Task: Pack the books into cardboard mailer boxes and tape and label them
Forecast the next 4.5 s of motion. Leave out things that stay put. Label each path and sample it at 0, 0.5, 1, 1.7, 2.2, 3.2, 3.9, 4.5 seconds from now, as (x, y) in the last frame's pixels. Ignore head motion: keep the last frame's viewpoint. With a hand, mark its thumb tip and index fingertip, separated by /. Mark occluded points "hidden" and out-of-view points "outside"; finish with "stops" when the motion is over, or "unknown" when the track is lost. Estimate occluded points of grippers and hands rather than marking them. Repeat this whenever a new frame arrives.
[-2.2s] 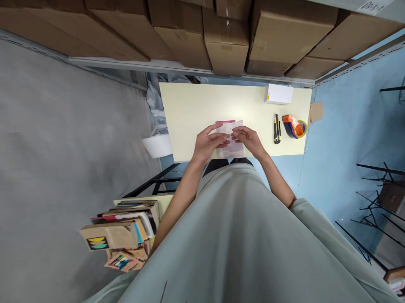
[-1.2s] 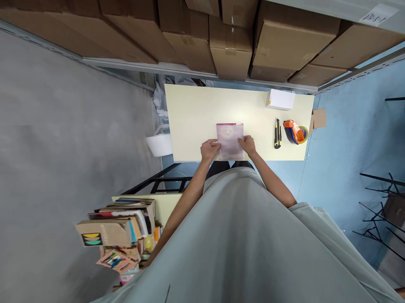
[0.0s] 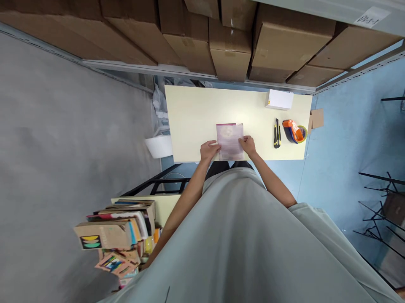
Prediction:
left hand: (222, 146)/(218, 142) (223, 139)/(219, 134) (225, 144)/(223, 128) (226, 142)/(223, 124) (226, 140)/(224, 121) (226, 137)/(223, 118) (221, 126)/(222, 118) (220, 146)/(219, 140)

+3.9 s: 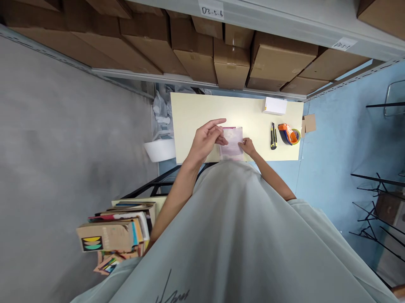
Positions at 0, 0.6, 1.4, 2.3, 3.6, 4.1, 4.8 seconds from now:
pink book in translucent wrap: (232, 143) (229, 143) (243, 141) stops
yellow and black utility knife: (273, 136) (273, 136) (273, 136) (226, 139) (227, 162) (245, 156) (267, 138)
left hand: (225, 127)/(225, 121) (221, 148)/(219, 142) (228, 144)/(229, 141) (217, 132)/(218, 132) (218, 130)/(218, 132) (218, 130)/(217, 132) (203, 131)/(201, 125)
right hand: (238, 142)/(241, 140) (234, 143)/(241, 142) (264, 137)/(266, 135) (225, 142)/(228, 138) (226, 167)/(230, 161) (244, 160)/(245, 158) (264, 141)/(266, 136)

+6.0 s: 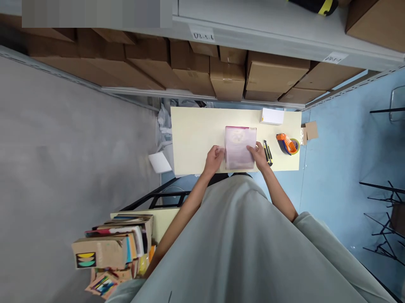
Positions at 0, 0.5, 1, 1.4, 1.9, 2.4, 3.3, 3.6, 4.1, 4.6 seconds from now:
pink book in translucent wrap: (240, 147) (230, 148) (226, 140) (212, 153) (201, 151) (189, 152) (188, 129) (185, 129) stops
left hand: (225, 148)/(221, 154) (227, 152)/(223, 142) (229, 170)/(230, 149) (195, 147)/(196, 137) (190, 153)/(200, 149) (181, 154)/(190, 150) (176, 134)/(176, 129) (175, 135)/(174, 129) (151, 180)/(151, 173) (150, 285)/(157, 261)
right hand: (247, 146)/(251, 144) (238, 144)/(243, 138) (224, 145)/(229, 146) (218, 147)/(218, 149) (219, 133)/(223, 144) (201, 135)/(205, 135) (197, 130)/(200, 126) (200, 128)/(203, 125) (194, 148)/(198, 144) (166, 234)/(175, 217)

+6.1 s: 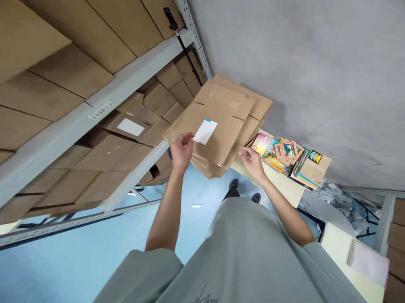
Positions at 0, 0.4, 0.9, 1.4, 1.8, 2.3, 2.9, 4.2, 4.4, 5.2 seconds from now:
cardboard mailer box with white label: (209, 123) (212, 127) (240, 133) (357, 234) outside outside outside outside outside outside
left hand: (193, 138)/(192, 135) (183, 132)/(181, 129) (197, 133)/(197, 132) (328, 211)/(321, 198) outside outside outside outside outside outside
right hand: (237, 152)/(237, 150) (228, 144)/(233, 144) (255, 159)/(263, 158) (335, 291)/(335, 285) outside outside outside outside outside outside

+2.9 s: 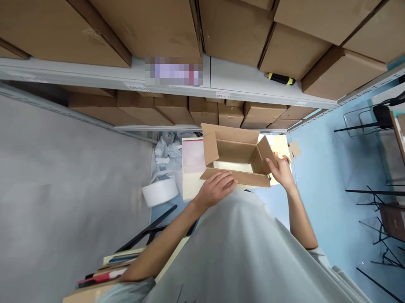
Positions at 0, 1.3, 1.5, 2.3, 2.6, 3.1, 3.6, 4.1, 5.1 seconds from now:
cardboard mailer box with white label: (235, 157) (249, 167) (249, 163) (244, 166) (241, 167) (240, 174) (239, 174) (240, 177) (240, 162)
left hand: (229, 183)/(237, 184) (232, 183)/(223, 152) (233, 178)/(225, 150) (227, 164)/(221, 154) (219, 163)/(216, 156) (222, 168)/(220, 163) (230, 177)/(208, 162) (229, 179)/(218, 165) (232, 166)/(221, 157)
right hand: (266, 158)/(265, 164) (269, 169)/(269, 163) (266, 171)/(262, 168) (262, 156)/(256, 155) (261, 158)/(256, 155) (259, 166)/(255, 164) (267, 163)/(258, 162) (258, 178)/(257, 172) (275, 165)/(278, 162)

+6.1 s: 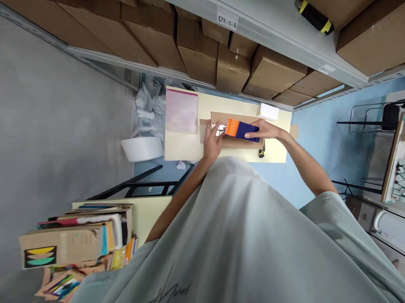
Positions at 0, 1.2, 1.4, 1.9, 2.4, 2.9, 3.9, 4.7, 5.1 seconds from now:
cardboard mailer box with white label: (233, 132) (232, 131) (232, 131) (232, 131) (232, 131) (232, 131) (238, 132) (243, 132) (243, 132)
orange and blue tape dispenser: (242, 130) (239, 131) (239, 131) (233, 132) (240, 129) (254, 130) (258, 132) (287, 134) (291, 133)
left hand: (224, 132)/(219, 122) (219, 123)/(221, 134) (223, 130)/(222, 133) (215, 128)/(216, 130) (199, 125)/(199, 128) (198, 129)/(198, 132) (242, 148)/(227, 119) (245, 150)/(234, 121) (245, 149)/(232, 121)
right hand: (243, 138)/(252, 138) (241, 139)/(249, 138) (241, 139)/(249, 138) (234, 139)/(249, 137) (240, 138)/(254, 137) (251, 136)/(268, 140) (252, 139)/(264, 137) (282, 140)/(288, 139) (286, 140)/(291, 140)

